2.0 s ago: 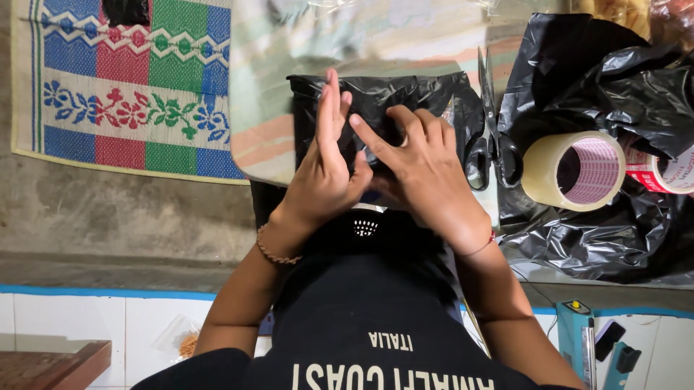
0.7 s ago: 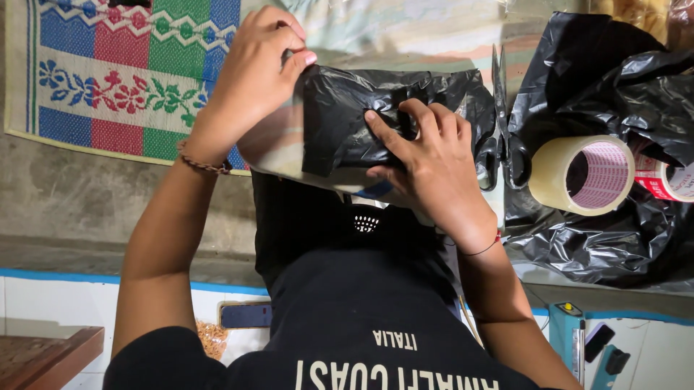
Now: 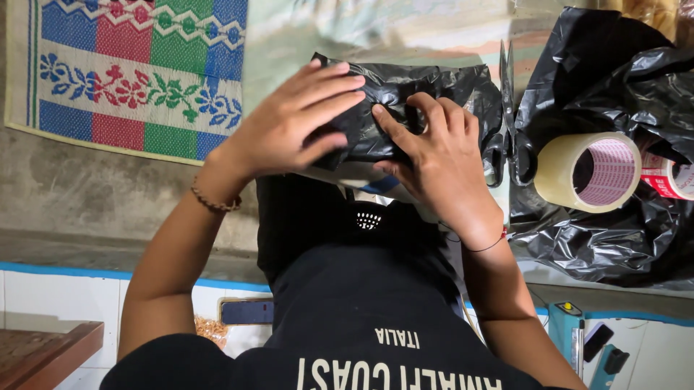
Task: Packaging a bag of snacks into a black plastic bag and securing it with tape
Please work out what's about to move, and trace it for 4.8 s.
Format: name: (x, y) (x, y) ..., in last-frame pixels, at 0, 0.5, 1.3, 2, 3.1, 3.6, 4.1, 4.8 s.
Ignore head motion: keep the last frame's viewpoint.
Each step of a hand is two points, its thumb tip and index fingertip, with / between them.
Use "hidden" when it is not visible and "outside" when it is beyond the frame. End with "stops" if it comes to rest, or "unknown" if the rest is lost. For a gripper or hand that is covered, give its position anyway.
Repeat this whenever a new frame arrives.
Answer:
black plastic bag with snacks inside: (401, 116) (399, 116) (408, 137) (417, 113) (401, 109) (414, 93) (416, 93) (414, 104)
left hand: (351, 141)/(364, 95) (350, 178)/(359, 82) (373, 159)/(377, 116) (343, 118)/(347, 111) (349, 133)/(378, 113) (386, 184)/(392, 119) (390, 181)/(378, 127) (402, 205)/(422, 207)
right hand: (377, 166)/(378, 106) (382, 165)/(379, 109) (415, 140)/(395, 109) (464, 115)/(486, 60) (493, 100)/(509, 56) (408, 196)/(431, 172) (433, 180)/(434, 180) (425, 201)/(432, 183)

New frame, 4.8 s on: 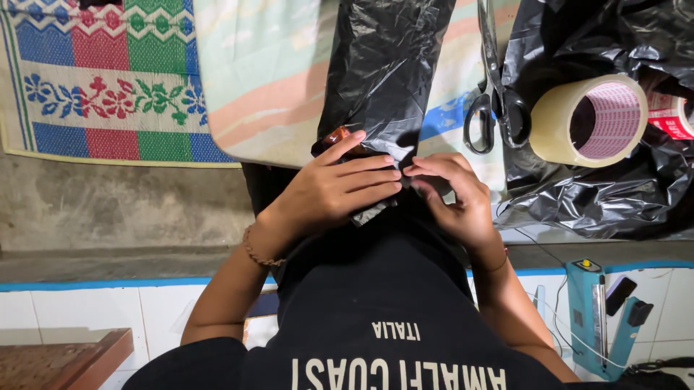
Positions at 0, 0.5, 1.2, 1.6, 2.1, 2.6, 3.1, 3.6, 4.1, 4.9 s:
left hand: (381, 189)/(404, 188) (375, 188)/(398, 184) (334, 192)/(340, 183) (315, 159)/(300, 142) (315, 156)/(312, 150) (330, 168)/(330, 165) (323, 169)/(316, 172) (336, 163)/(328, 164) (338, 176)/(335, 175) (338, 172)/(327, 166)
right hand: (409, 181)/(413, 161) (409, 170)/(407, 171) (402, 176)/(398, 170) (401, 182)/(396, 174) (400, 181)/(398, 173) (418, 186)/(411, 178) (416, 180)/(412, 180) (414, 179)/(412, 181) (415, 182)/(413, 179) (422, 172)/(415, 172)

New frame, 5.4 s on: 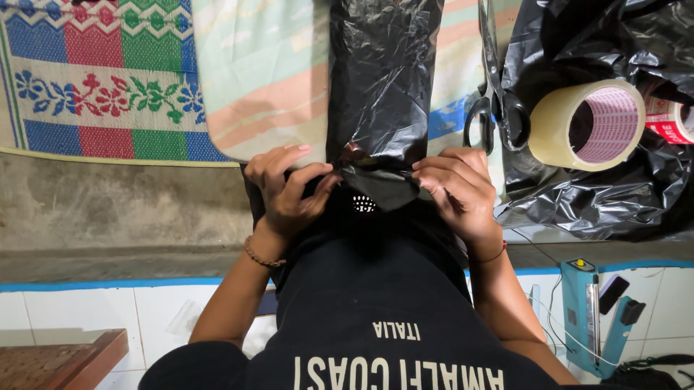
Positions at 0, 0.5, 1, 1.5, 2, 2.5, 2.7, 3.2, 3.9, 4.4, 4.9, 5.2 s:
left hand: (336, 175)/(327, 169) (326, 170)/(327, 171) (317, 168)/(330, 170) (325, 167)/(332, 170) (332, 164)/(332, 163) (330, 174)/(331, 171) (333, 173)/(331, 171) (332, 168)/(327, 163) (345, 163)/(332, 149) (343, 144)/(334, 138) (341, 134)/(334, 130) (344, 130)/(333, 122)
right hand: (420, 177)/(412, 177) (418, 187)/(409, 184) (422, 177)/(411, 182) (419, 176)/(413, 182) (419, 177)/(411, 182) (418, 175)/(411, 182) (419, 175)/(412, 181) (417, 160)/(410, 166) (417, 145)/(419, 146) (407, 133)/(419, 137) (402, 125)/(420, 134) (395, 120)/(421, 124)

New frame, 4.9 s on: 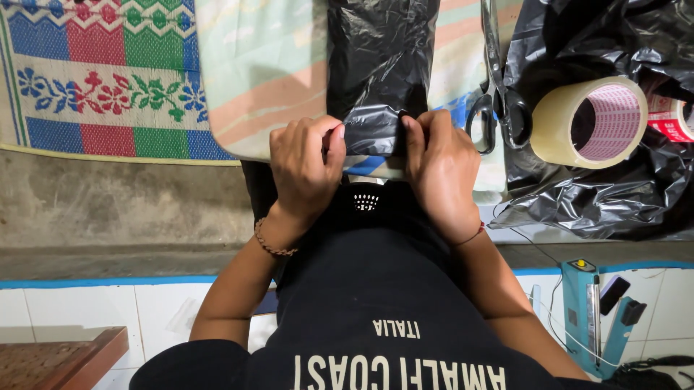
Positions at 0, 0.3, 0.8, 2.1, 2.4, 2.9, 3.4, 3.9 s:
black plastic bag with snacks inside: (380, 67) (379, 66) (379, 64) (369, 77) (371, 78) (364, 87) (373, 86) (380, 77)
left hand: (343, 128)/(336, 124) (346, 124)/(335, 116) (405, 147)/(394, 76) (334, 141)/(360, 93) (336, 143)/(362, 95) (336, 143)/(365, 97) (340, 145)/(367, 97) (353, 136)/(368, 87)
right hand: (404, 120)/(422, 129) (397, 115)/(423, 119) (400, 103)/(429, 105) outside (438, 4)/(461, 16) (419, 33)/(407, 15) (396, 86)/(383, 55) (410, 134)/(394, 111)

